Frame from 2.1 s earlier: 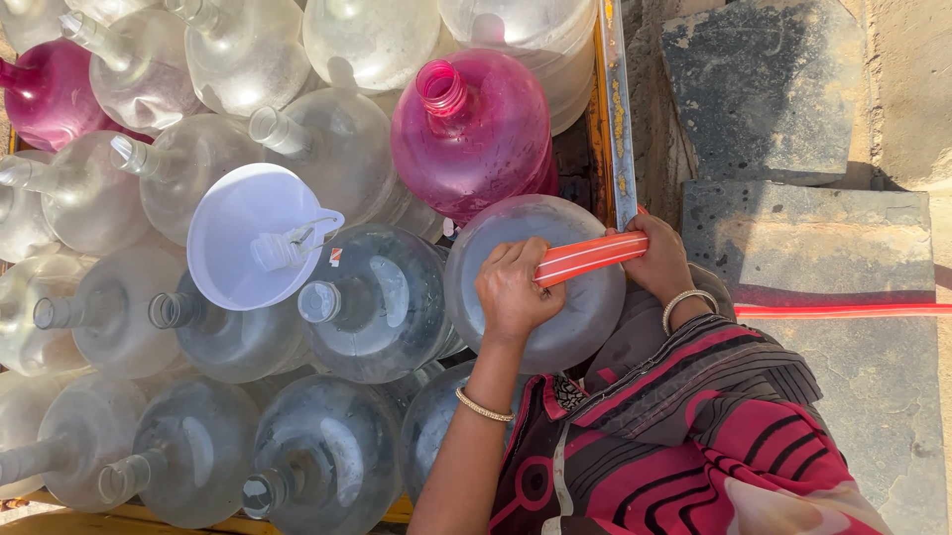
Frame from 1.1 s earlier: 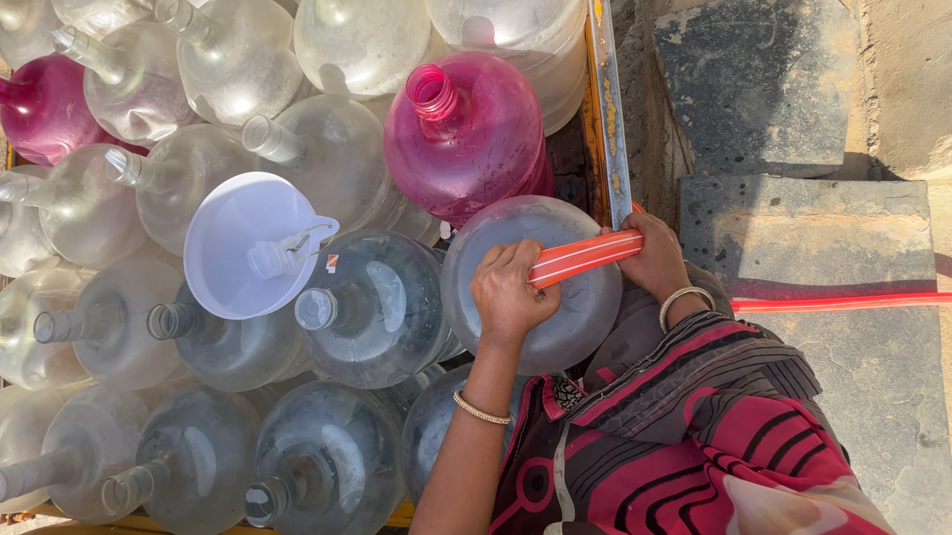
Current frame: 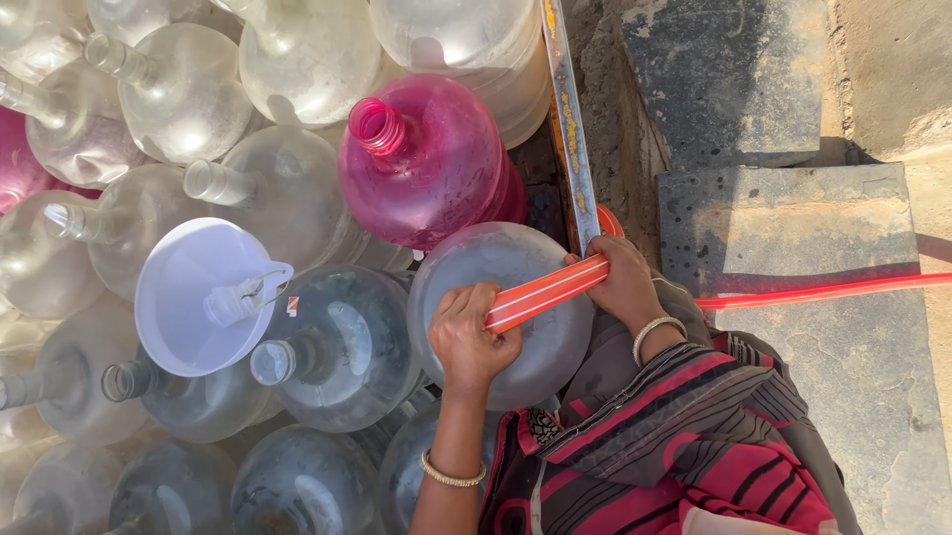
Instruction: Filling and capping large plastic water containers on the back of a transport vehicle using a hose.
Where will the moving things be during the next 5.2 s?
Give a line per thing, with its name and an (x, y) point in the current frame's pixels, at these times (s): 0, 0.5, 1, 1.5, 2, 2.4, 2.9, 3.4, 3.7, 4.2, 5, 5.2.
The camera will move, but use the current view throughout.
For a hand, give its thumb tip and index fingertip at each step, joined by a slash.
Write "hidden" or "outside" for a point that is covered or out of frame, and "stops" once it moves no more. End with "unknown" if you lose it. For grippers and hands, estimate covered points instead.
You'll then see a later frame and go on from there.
red hose with white stripes: (547, 291) (559, 337) (552, 317) (551, 311) (543, 309) (527, 302) (491, 313) stops
left hand: (505, 310)/(499, 297) (511, 352)/(505, 339) (510, 330)/(507, 322) (499, 330)/(496, 313) (491, 323)/(485, 307) (491, 319)/(483, 307) (488, 314)/(482, 296) (487, 312)/(483, 297) (493, 317)/(491, 300) (499, 316)/(494, 301) (491, 314)/(489, 299) (490, 317)/(488, 295)
right hand: (564, 261)/(595, 264) (574, 300)/(608, 296) (568, 285)/(600, 281) (581, 308)/(599, 294) (570, 326)/(589, 305) (530, 321)/(557, 278) (478, 277)/(516, 304) (484, 273)/(519, 304) (489, 278)/(519, 308) (493, 282)/(515, 311) (497, 282)/(508, 300) (496, 281)/(510, 301)

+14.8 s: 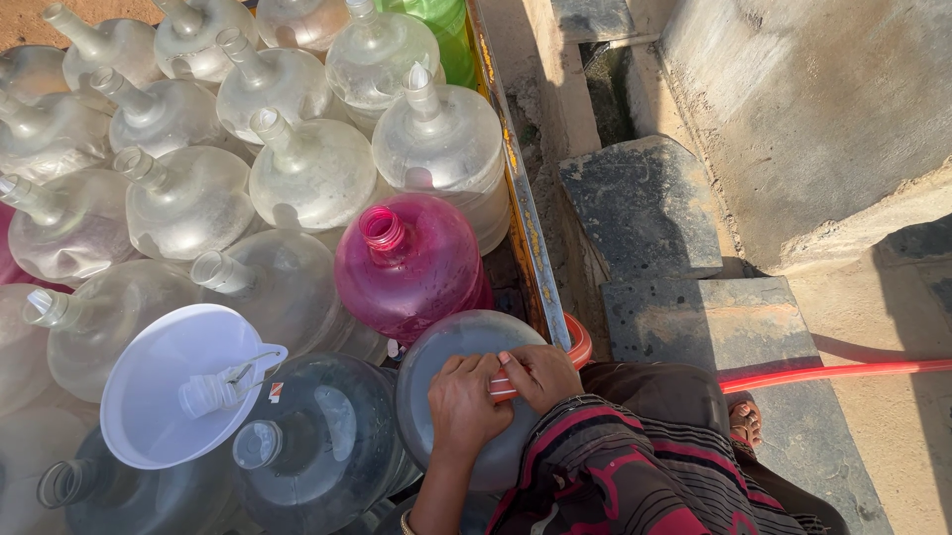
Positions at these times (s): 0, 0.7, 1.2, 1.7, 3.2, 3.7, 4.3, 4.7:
red hose with white stripes: (503, 388) (508, 385) (508, 386) (508, 386) (509, 386) (524, 385) (526, 367) (531, 365)
left hand: (496, 392)/(495, 376) (495, 395)/(493, 379) (495, 395)/(493, 379) (495, 396)/(494, 379) (496, 394)/(494, 380) (503, 392)/(493, 382) (497, 374)/(484, 365) (486, 377)/(469, 358)
right hand: (504, 357)/(507, 368) (514, 359)/(533, 376) (514, 359)/(535, 379) (514, 358)/(533, 380) (516, 359)/(533, 377) (561, 336)/(556, 360) (592, 330)/(594, 356) (606, 354)/(603, 357)

